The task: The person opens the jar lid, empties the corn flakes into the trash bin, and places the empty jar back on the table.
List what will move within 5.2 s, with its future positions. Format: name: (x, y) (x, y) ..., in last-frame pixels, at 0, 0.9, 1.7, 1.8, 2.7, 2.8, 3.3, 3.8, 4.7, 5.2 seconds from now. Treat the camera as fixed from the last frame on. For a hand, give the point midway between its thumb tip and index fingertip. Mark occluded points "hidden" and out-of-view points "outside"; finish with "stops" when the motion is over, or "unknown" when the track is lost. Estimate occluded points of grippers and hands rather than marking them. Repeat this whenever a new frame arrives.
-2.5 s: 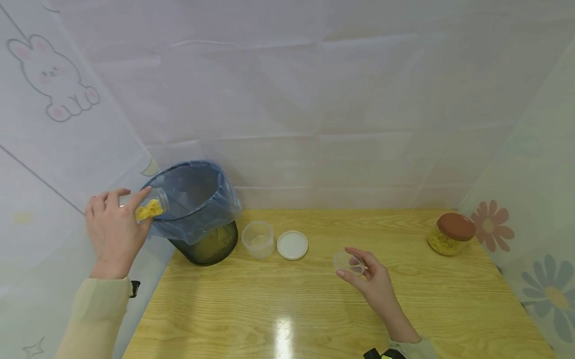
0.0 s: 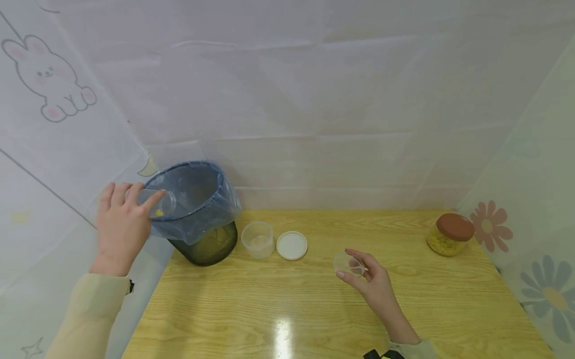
small clear plastic jar: (154, 201) (141, 176) (157, 200) (156, 200) (163, 188) (165, 188) (207, 198) (253, 224) (305, 262) (321, 264)
translucent plastic lid: (348, 264) (349, 264) (352, 263) (353, 262) (352, 261) (352, 260) (357, 258) (361, 254) (361, 262) (361, 266)
left hand: (156, 202) (145, 179) (152, 193) (154, 198) (165, 184) (169, 185) (212, 198) (259, 223) (313, 262) (327, 263)
right hand: (349, 262) (351, 262) (355, 261) (356, 259) (355, 260) (356, 259) (359, 255) (363, 253) (365, 260) (365, 266)

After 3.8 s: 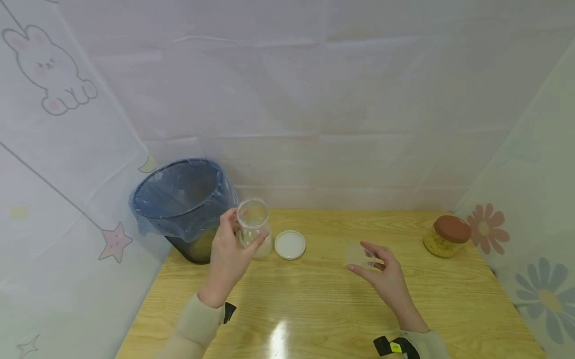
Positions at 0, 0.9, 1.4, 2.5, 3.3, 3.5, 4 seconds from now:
small clear plastic jar: (252, 223) (304, 262) (319, 264) (319, 240) stops
translucent plastic lid: (359, 255) (359, 262) (358, 266) (350, 247) stops
left hand: (258, 223) (312, 262) (325, 263) (323, 239) (323, 242) (321, 244) (314, 249)
right hand: (362, 254) (363, 260) (363, 267) (358, 247) (353, 249) (355, 248) (366, 243)

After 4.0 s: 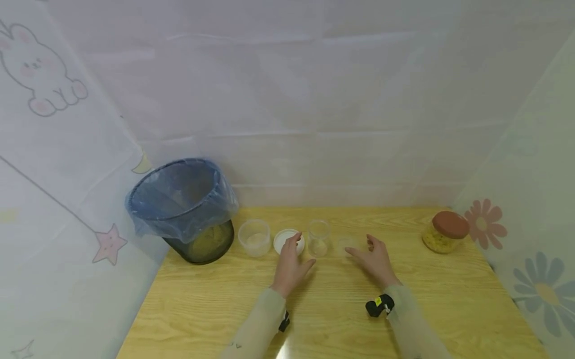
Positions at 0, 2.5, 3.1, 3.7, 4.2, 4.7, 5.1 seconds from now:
wide glass jar of corn flakes: (441, 237) (430, 237) (408, 223) (369, 227) (337, 249) (315, 265) (308, 268)
reddish-brown screw lid: (451, 224) (439, 222) (413, 205) (372, 209) (339, 228) (317, 243) (308, 250)
left hand: (313, 247) (313, 277) (316, 274) (327, 267) (325, 259) (322, 259) (317, 254)
right hand: (366, 241) (440, 222) (414, 208) (373, 212) (339, 234) (316, 248) (305, 254)

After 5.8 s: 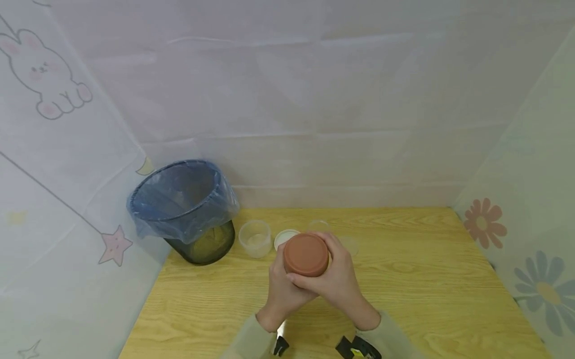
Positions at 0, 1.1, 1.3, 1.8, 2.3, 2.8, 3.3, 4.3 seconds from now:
reddish-brown screw lid: (305, 254) (307, 259) (308, 263) (301, 261) (300, 260) (300, 260) (309, 266) (305, 263)
left hand: (319, 258) (320, 264) (322, 271) (319, 269) (316, 268) (317, 266) (321, 273) (320, 271)
right hand: (302, 255) (303, 261) (305, 266) (324, 256) (328, 258) (317, 264) (305, 270) (327, 261)

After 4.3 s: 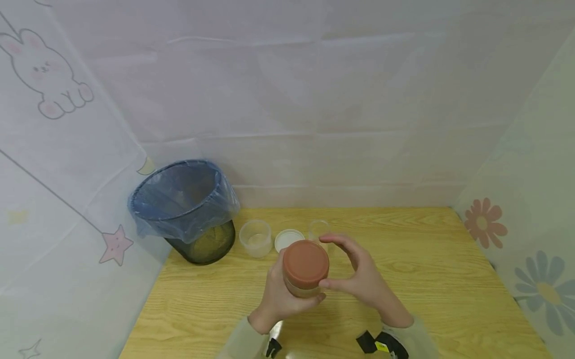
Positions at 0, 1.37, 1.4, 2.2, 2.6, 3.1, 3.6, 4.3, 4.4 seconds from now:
right hand: (327, 261) (311, 268) (311, 268) (329, 264) (316, 269) (315, 267) (323, 267) (312, 269) (312, 269)

